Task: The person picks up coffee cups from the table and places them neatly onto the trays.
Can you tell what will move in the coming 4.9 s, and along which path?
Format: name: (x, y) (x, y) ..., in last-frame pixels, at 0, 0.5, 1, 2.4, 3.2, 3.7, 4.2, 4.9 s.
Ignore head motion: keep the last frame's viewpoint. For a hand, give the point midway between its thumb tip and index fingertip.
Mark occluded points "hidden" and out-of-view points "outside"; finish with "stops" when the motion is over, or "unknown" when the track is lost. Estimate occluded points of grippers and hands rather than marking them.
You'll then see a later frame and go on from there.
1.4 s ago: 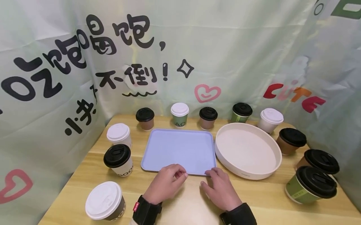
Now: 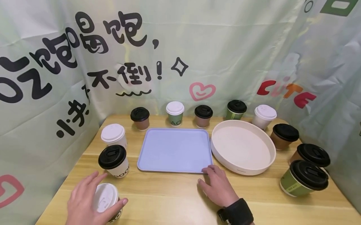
dark blue coffee cup with white lid: (105, 202) (105, 202) (107, 202) (127, 176) (149, 140) (153, 137) (157, 134) (154, 136)
left hand: (118, 189) (119, 192) (119, 193) (132, 172) (156, 137) (159, 134) stops

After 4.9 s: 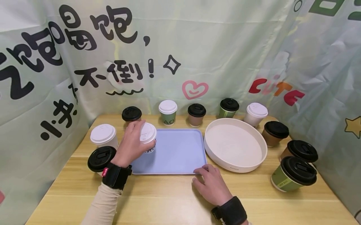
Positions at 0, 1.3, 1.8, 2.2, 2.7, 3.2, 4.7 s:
dark blue coffee cup with white lid: (147, 136) (146, 135) (146, 133) (146, 130) (144, 129) stops

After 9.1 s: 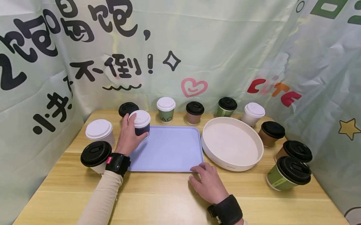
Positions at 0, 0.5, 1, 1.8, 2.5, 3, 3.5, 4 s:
left hand: (143, 124) (143, 124) (145, 125) (137, 130) (110, 142) (113, 150) (113, 149) (109, 148)

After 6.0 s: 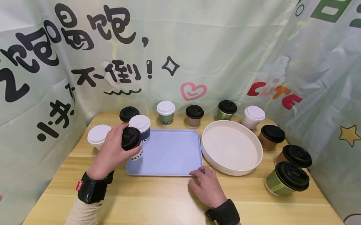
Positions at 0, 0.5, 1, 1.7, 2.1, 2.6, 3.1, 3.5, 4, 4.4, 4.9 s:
white coffee cup with black lid: (131, 143) (134, 145) (134, 149) (135, 152) (135, 153) (134, 155) stops
left hand: (136, 136) (139, 139) (140, 142) (140, 147) (141, 148) (141, 149) stops

